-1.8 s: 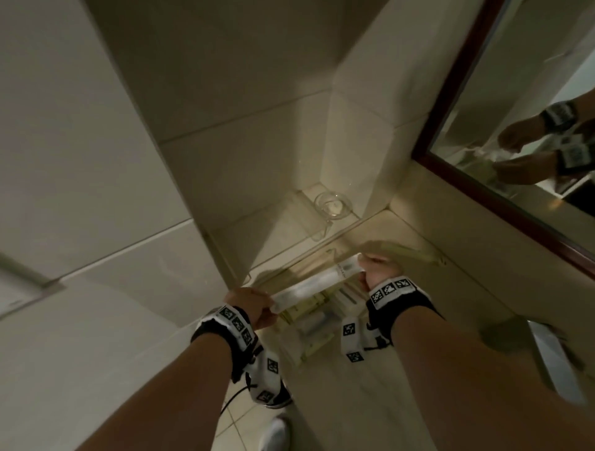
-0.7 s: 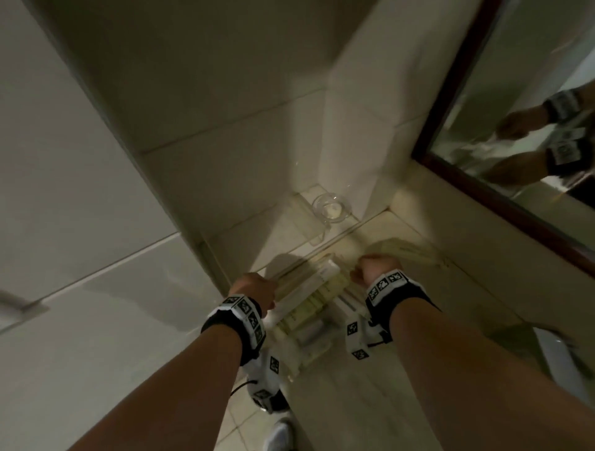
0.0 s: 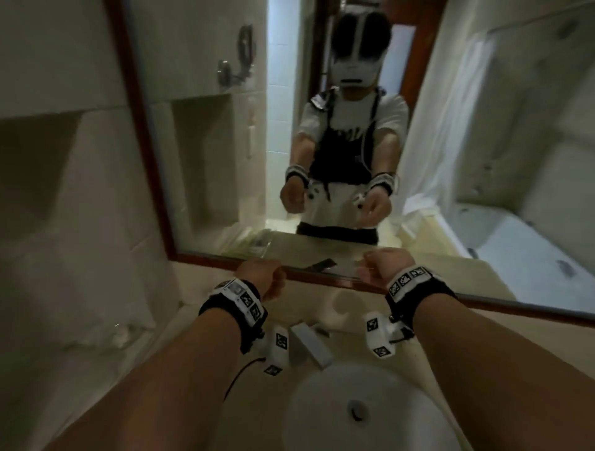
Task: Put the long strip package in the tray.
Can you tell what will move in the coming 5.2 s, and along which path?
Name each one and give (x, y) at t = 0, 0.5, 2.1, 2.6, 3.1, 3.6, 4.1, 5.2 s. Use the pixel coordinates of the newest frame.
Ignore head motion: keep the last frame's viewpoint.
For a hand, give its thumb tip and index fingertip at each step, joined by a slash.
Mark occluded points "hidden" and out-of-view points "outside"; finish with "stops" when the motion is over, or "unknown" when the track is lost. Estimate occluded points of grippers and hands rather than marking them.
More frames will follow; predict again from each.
long white strip package: hidden (517, 389) (501, 392) (504, 375) (449, 314) (294, 292) (167, 369) outside
left hand: (278, 263)/(282, 273) (427, 291)/(429, 294) (497, 410)/(484, 409) (493, 398)/(487, 391) (427, 340)/(425, 332) (287, 318)/(285, 315) (160, 412)/(153, 409) outside
right hand: (366, 259)/(362, 258) (546, 321)/(539, 322) (517, 409)/(512, 409) (515, 389)/(507, 391) (437, 323)/(438, 327) (278, 304)/(280, 307) (171, 348)/(180, 353) (157, 386)/(155, 402)

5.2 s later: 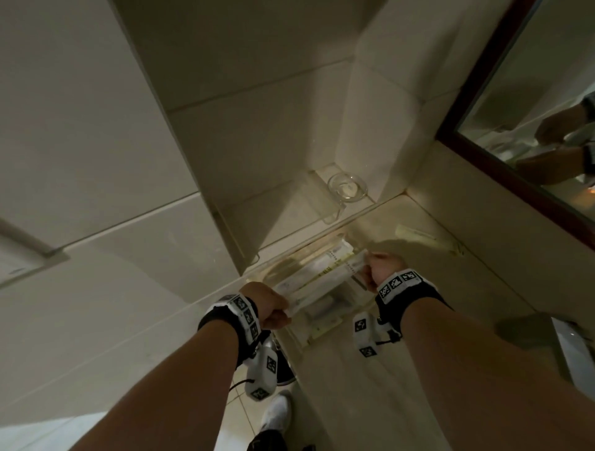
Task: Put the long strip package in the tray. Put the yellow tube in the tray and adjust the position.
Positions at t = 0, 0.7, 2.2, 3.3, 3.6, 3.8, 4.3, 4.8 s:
left hand: (289, 305)/(285, 309) (288, 295)/(279, 304) outside unknown
right hand: (365, 255)/(361, 267) (365, 258)/(356, 261) outside outside outside outside outside outside

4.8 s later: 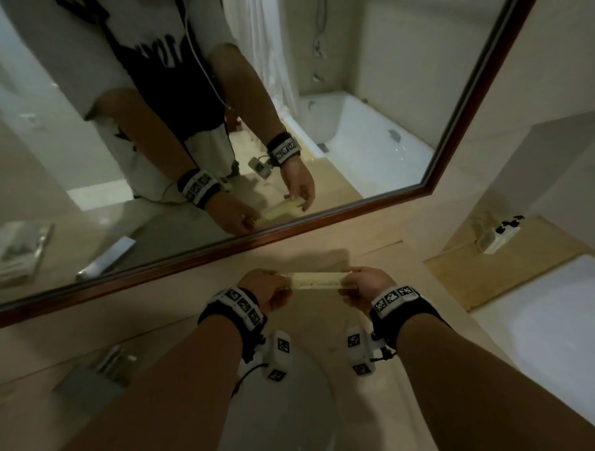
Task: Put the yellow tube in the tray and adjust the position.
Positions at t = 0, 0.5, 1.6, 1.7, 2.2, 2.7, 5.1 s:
yellow striped packet: (316, 281) (149, 297) outside outside outside outside hidden
left hand: (287, 283)/(283, 279) (103, 309)/(91, 309) outside outside outside outside unknown
right hand: (344, 287)/(342, 277) (202, 284)/(200, 273) outside outside outside outside unknown

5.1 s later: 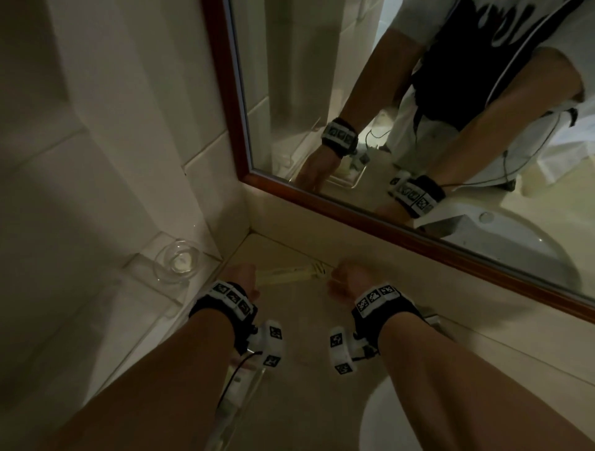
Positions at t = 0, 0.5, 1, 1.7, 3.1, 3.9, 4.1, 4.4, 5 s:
yellow striped packet: (291, 274) (292, 275) (303, 271) (299, 289) (201, 447) (200, 436) (198, 442) (202, 438) (209, 424)

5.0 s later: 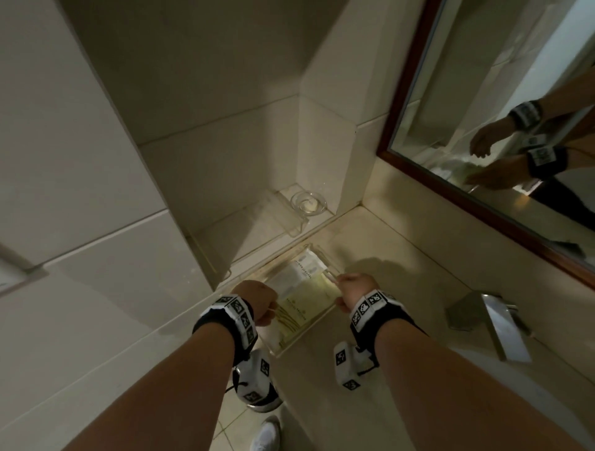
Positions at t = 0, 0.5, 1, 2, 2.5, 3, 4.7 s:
clear plastic tray: (297, 299) (297, 299) (297, 299) (297, 299) (295, 299) (294, 300) (276, 275)
left hand: (275, 295)/(278, 302) (354, 232)/(355, 237) (474, 260)/(475, 268) (250, 314)/(251, 324) unknown
right hand: (344, 282)/(333, 283) (430, 249)/(430, 245) (577, 326)/(570, 318) (343, 321)/(341, 320) (321, 316)/(323, 317) (319, 315)/(319, 315) (293, 281)/(292, 288)

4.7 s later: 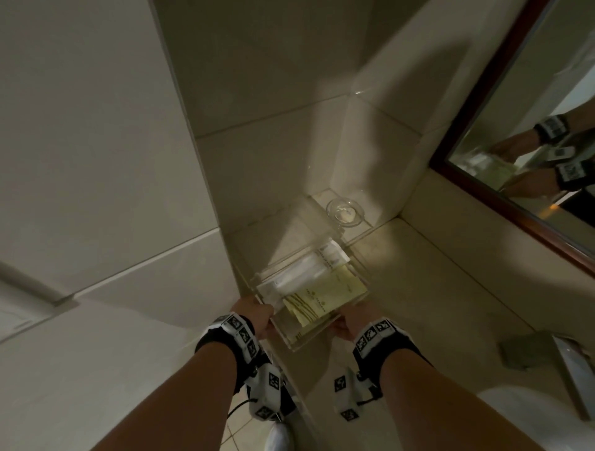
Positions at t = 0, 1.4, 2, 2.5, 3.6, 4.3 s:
clear plastic tray: (311, 292) (309, 284) (306, 278) (302, 269) (289, 253) (280, 239)
left hand: (272, 312)/(269, 312) (273, 302)/(271, 304) (301, 290)/(283, 301) (297, 282)/(274, 296) (285, 276)/(285, 283) (277, 267)/(286, 273)
right hand: (332, 303)/(330, 310) (335, 300)/(333, 303) (328, 281)/(327, 291) (317, 281)/(320, 285) (306, 270)/(307, 271) (307, 264)/(304, 259)

